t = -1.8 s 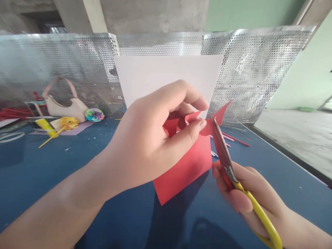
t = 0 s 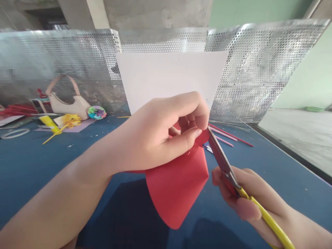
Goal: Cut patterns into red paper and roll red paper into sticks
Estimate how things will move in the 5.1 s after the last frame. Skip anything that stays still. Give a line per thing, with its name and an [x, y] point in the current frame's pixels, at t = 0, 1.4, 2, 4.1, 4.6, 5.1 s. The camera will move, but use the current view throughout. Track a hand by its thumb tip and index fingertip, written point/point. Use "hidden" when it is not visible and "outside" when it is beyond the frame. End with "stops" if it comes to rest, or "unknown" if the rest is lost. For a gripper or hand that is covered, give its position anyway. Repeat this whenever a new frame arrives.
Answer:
yellow-handled scissors: [240, 190] [229, 176] [228, 175] hidden [233, 212] [211, 155]
red paper sheet with cut holes: [177, 178] [180, 163] [184, 163] hidden [143, 223] [194, 177]
left hand: [193, 129]/[199, 132] [193, 127]/[192, 126] [192, 127]/[193, 126] unknown
right hand: [234, 202]/[218, 194] [222, 183]/[218, 188] [218, 180]/[217, 188] unknown

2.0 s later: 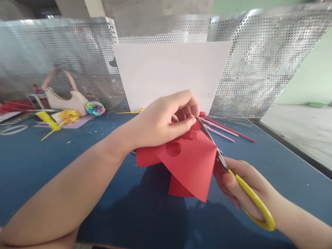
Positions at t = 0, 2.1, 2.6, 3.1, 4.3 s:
yellow-handled scissors: [230, 172] hidden [234, 208] [212, 150] hidden
red paper sheet with cut holes: [185, 159] hidden [142, 219] [195, 172] [202, 178]

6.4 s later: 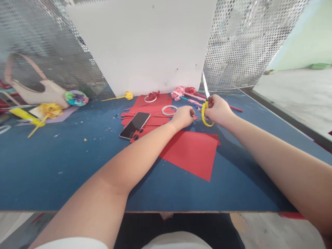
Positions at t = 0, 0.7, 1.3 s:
yellow-handled scissors: [206, 104] [203, 112] [202, 114]
right hand: [200, 110]/[202, 105] [200, 114]/[202, 109] [200, 119]/[204, 113]

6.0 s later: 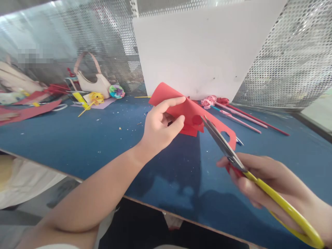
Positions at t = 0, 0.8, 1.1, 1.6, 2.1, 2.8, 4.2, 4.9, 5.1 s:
yellow-handled scissors: [248, 174] [232, 165] [233, 165] [233, 164] [237, 163] [238, 158] [244, 161] [245, 164] [245, 164]
red paper sheet with cut holes: [189, 113] [189, 118] [191, 121] [193, 114] [205, 117] [209, 113] hidden [213, 120] [213, 120]
left hand: [185, 116]/[185, 100] [197, 128]/[197, 108] [200, 130]/[201, 110] [193, 121]/[189, 101] [206, 137]/[201, 107] [203, 131]/[206, 118] unknown
right hand: [233, 182]/[221, 170] [220, 171]/[214, 167] [224, 169]/[213, 164] [223, 166]/[213, 163] [227, 161]/[213, 159] [228, 157]/[217, 157] [232, 160]/[222, 161] [236, 164]/[223, 164] [240, 165]/[222, 164]

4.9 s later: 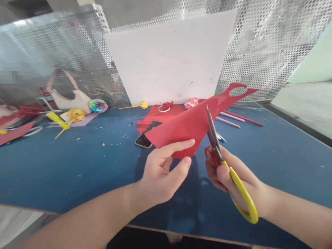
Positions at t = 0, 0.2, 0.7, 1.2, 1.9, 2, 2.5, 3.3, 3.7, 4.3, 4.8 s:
red paper sheet with cut holes: [187, 127] [187, 127] [187, 127] [188, 126] [185, 126] [186, 126] [182, 128] [184, 135] [178, 140] [180, 120] [176, 145]
left hand: [193, 159]/[197, 143] [194, 159]/[198, 143] [193, 159]/[199, 144] [194, 165]/[199, 143] [192, 160]/[197, 143] [190, 157]/[195, 143] [185, 153]/[191, 144] [175, 144]/[183, 142] [172, 141]/[178, 143] [168, 139]/[177, 143] [166, 137]/[176, 143]
right hand: [216, 166]/[207, 167] [219, 167]/[206, 167] [223, 167]/[206, 167] [222, 167]/[207, 168] [220, 166]/[207, 168] [219, 166]/[209, 170] [216, 166]/[211, 172] [216, 168]/[211, 174] [216, 169]/[212, 175] [214, 170]/[207, 169] [212, 168]/[215, 178]

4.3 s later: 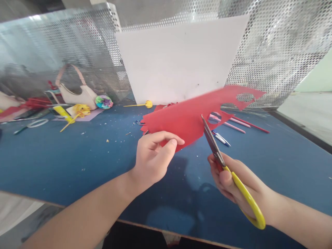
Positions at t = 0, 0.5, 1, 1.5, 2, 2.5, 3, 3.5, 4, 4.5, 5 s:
red paper sheet with cut holes: [187, 121] [181, 146] [181, 147] [183, 142] [179, 143] [177, 142] [168, 129] [168, 143] [169, 144] [171, 145] [172, 144]
left hand: [174, 139]/[182, 144] [172, 138]/[182, 144] [181, 137]/[180, 134] [176, 133]/[174, 125] [177, 132]/[174, 119] [176, 131]/[174, 118] [175, 131]/[174, 116] [173, 131]/[174, 115] stops
right hand: [218, 173]/[210, 172] [217, 172]/[218, 182] [217, 168]/[215, 179] [215, 166]/[213, 176] [217, 167]/[215, 178] [217, 167]/[211, 176] [216, 166]/[213, 175] [217, 166]/[217, 179] [219, 167]/[219, 180] [217, 166]/[221, 180] [217, 166]/[218, 177]

